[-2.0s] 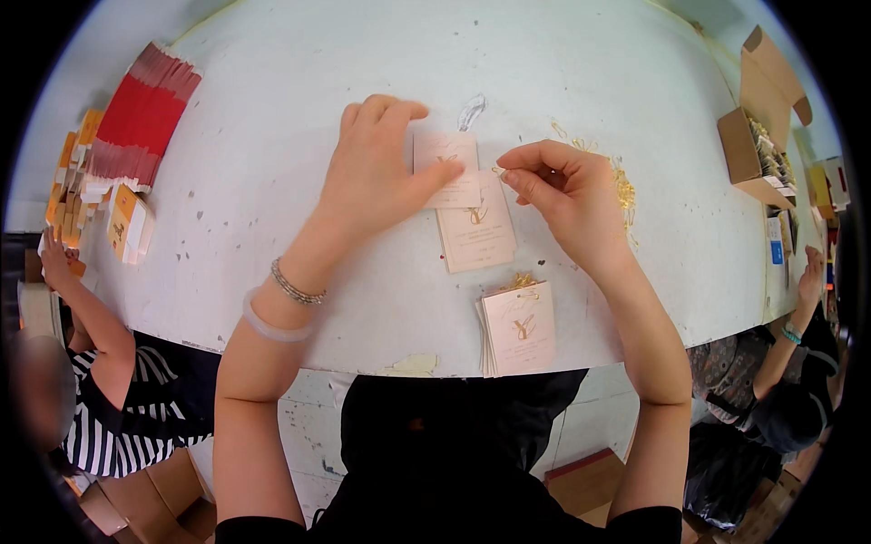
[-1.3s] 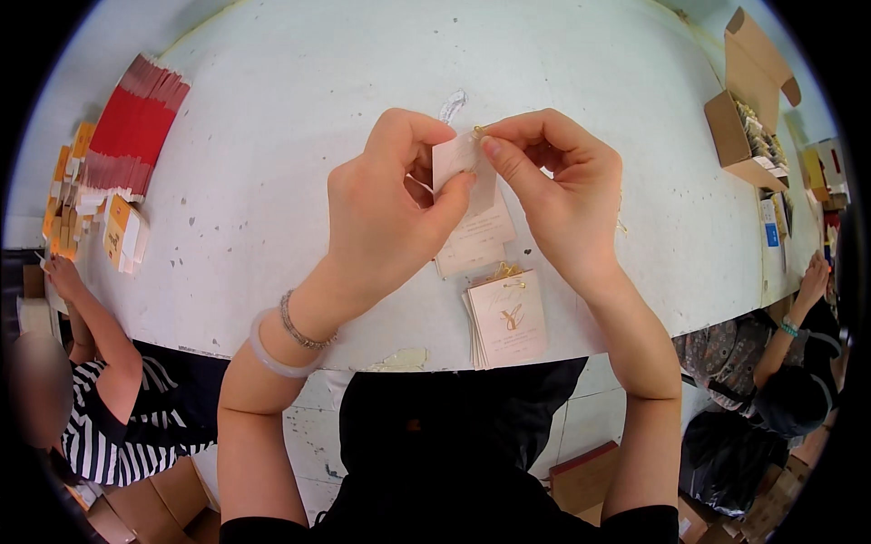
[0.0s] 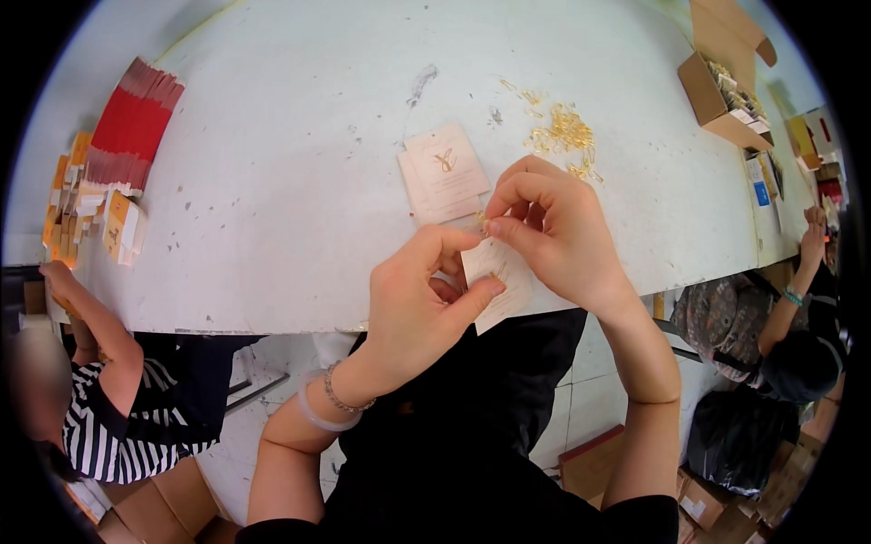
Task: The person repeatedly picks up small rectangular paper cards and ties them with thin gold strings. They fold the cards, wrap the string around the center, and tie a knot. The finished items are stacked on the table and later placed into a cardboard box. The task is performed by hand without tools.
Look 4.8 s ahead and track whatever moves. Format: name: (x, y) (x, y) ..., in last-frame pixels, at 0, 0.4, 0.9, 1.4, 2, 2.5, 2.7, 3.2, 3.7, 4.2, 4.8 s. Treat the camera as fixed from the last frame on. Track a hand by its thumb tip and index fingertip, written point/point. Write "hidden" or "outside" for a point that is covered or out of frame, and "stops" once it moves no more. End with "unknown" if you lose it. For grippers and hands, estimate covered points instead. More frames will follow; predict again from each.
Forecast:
pale pink card with gold logo: (446, 169) (446, 169) (446, 169) (446, 169) (446, 169) (446, 169) (446, 169) (439, 138) (440, 134) (474, 236) (493, 266)
small gold safety pin: hidden hidden hidden (484, 198) (491, 220) (501, 212) (537, 148) (454, 103) (456, 95) (467, 153) (476, 214)
left hand: (494, 282)/(476, 246) (479, 269)/(464, 228) (475, 261)/(462, 219) (468, 208)/(471, 217) (470, 236)/(479, 226) (491, 232)/(477, 203) (456, 180)/(429, 133) (420, 130)/(411, 112) (421, 127)/(427, 117) (451, 231)/(435, 201) (464, 255)/(455, 228)
right hand: (497, 223)/(501, 221) (490, 215)/(496, 211) (559, 172)/(561, 168) (496, 214)/(499, 210) (501, 222)/(507, 236) (512, 206)/(504, 206) (540, 154)/(528, 160) (461, 116)/(469, 127) (468, 101)/(479, 115) (483, 161)/(486, 162) (496, 212)/(497, 208)

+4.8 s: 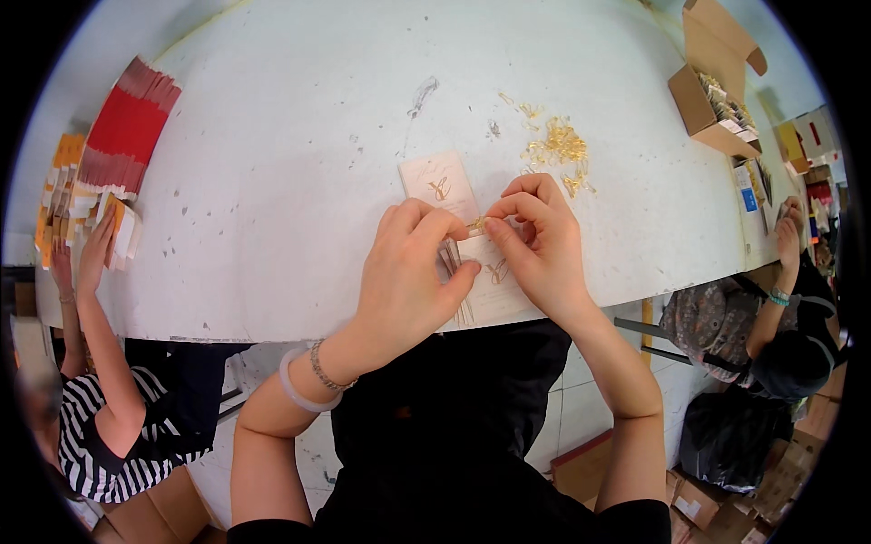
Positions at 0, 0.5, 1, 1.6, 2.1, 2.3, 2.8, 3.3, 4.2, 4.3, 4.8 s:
pale pink card with gold logo: (437, 188) (437, 188) (437, 188) (437, 188) (437, 176) (427, 139) (446, 159) (467, 153) (547, 255) (547, 253) (560, 269)
small gold safety pin: hidden hidden (483, 157) (469, 150) (495, 132) (470, 124) (460, 115) (480, 102) hidden hidden hidden
left hand: (463, 264)/(454, 238) (465, 256)/(452, 221) (458, 164)/(462, 153) (452, 169)/(450, 151) (420, 175)/(402, 143) (419, 143)/(407, 127) (432, 153)/(421, 141) (460, 147)/(444, 132) (432, 140)/(417, 137) (430, 141)/(415, 139) (428, 134)/(428, 119)
right hand: (494, 222)/(495, 218) (536, 178)/(537, 175) (492, 145)/(491, 160) (478, 131)/(477, 160) (496, 127)/(499, 147) (474, 129)/(483, 145) (467, 118)/(481, 138) (481, 93)/(499, 97) (551, 214)/(557, 215) (551, 216)/(556, 214) (552, 168)/(547, 163)

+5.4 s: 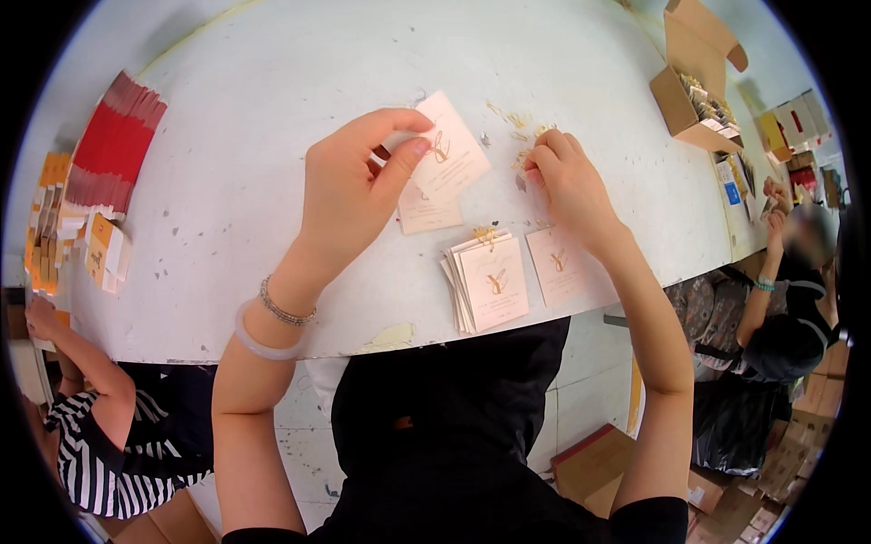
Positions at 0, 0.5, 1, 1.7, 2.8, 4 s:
pale pink card with gold logo: (442, 146) (437, 142) (435, 182) (416, 137) (423, 138) (433, 141)
small gold safety pin: hidden (462, 170) (451, 155) (439, 145) (447, 149) (457, 131)
left hand: (423, 146)/(423, 132) (436, 173)/(439, 162) (424, 165)/(425, 164) (413, 151)/(418, 152) (427, 159)/(435, 143) (422, 154)/(428, 133)
right hand: (536, 173)/(531, 166) (475, 160)/(472, 137) (457, 151)/(460, 163) (444, 144)/(449, 165) (454, 141)/(457, 156) (464, 118)/(467, 137)

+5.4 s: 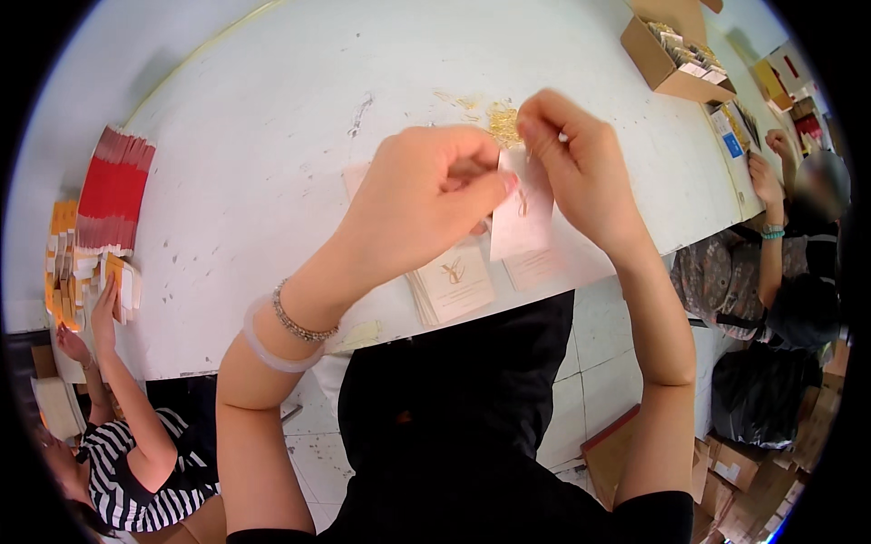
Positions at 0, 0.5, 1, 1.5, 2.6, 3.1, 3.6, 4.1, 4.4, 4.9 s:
pale pink card with gold logo: (521, 204) (532, 246) stops
pale pink card with gold logo: (355, 184) (355, 184) (355, 184) (355, 184) (355, 184) (355, 184) (355, 184) (355, 184) (355, 184) (380, 192)
small gold safety pin: (523, 147) (518, 171) (514, 191) (510, 208) stops
left hand: (502, 182)/(494, 192) (489, 230)/(461, 231) (486, 221)/(461, 216) (439, 177)/(422, 181) (385, 147)/(390, 142) (388, 144)/(380, 124) (382, 144)/(361, 123) (389, 147)/(380, 136) (378, 135)/(364, 124) (369, 178)/(352, 162)
right hand: (521, 127)/(530, 139) (508, 194)/(513, 193) (513, 197)/(518, 195) (523, 153)/(526, 152) (432, 140)/(433, 142) (415, 145)/(418, 145) (412, 137)/(413, 139) (420, 140)/(420, 145) (424, 142)/(427, 143) (411, 138)/(406, 133)

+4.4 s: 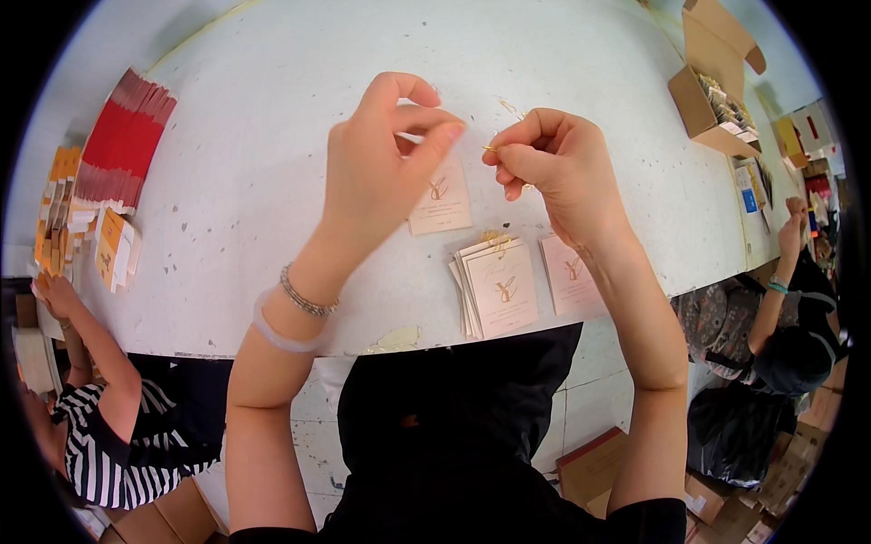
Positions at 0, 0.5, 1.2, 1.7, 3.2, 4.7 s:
pale pink card with gold logo: (441, 196) (435, 192) (458, 165) hidden (573, 271) (573, 271)
small gold safety pin: (490, 147) (480, 138) (471, 121) (607, 138) (560, 231) hidden
small gold safety pin: hidden hidden hidden hidden (543, 192) (496, 151)
left hand: (450, 134)/(438, 119) (418, 173)/(402, 153) (446, 148)/(438, 136) (578, 142)/(584, 133) (525, 190)/(525, 181) (470, 163)/(476, 161)
right hand: (503, 153)/(504, 155) (488, 145)/(482, 139) (486, 131)/(475, 115) (620, 123)/(623, 114) (564, 205)/(567, 196) (502, 152)/(501, 173)

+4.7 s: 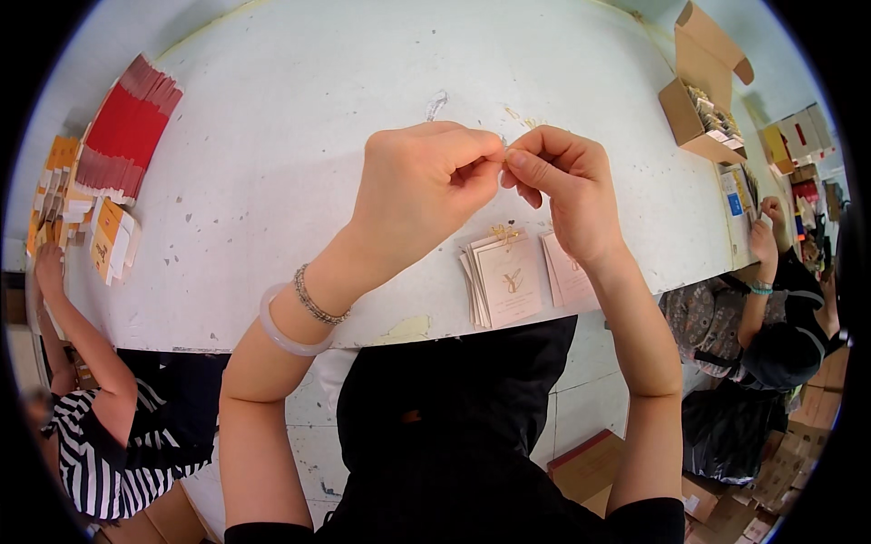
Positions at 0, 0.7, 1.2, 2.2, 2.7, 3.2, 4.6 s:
pale pink card with gold logo: hidden (442, 177) (463, 139) (623, 167) (575, 263) stops
pale pink card with gold logo: hidden hidden (449, 187) (558, 196) (507, 160) (490, 161) (518, 174)
small gold safety pin: (505, 151) (499, 144) (534, 131) (619, 106) (552, 224) (548, 225) hidden
left hand: (481, 161)/(488, 160) (428, 187)/(412, 136) (440, 141)/(433, 124) (566, 162)/(564, 142) (498, 132)/(481, 127) (481, 133)/(471, 133) (517, 159)/(519, 157)
right hand: (512, 152)/(510, 171) (503, 133)/(500, 147) (477, 125)/(485, 138) (633, 104)/(626, 101) (565, 223)/(566, 222) (583, 209)/(584, 201) (544, 162)/(539, 160)

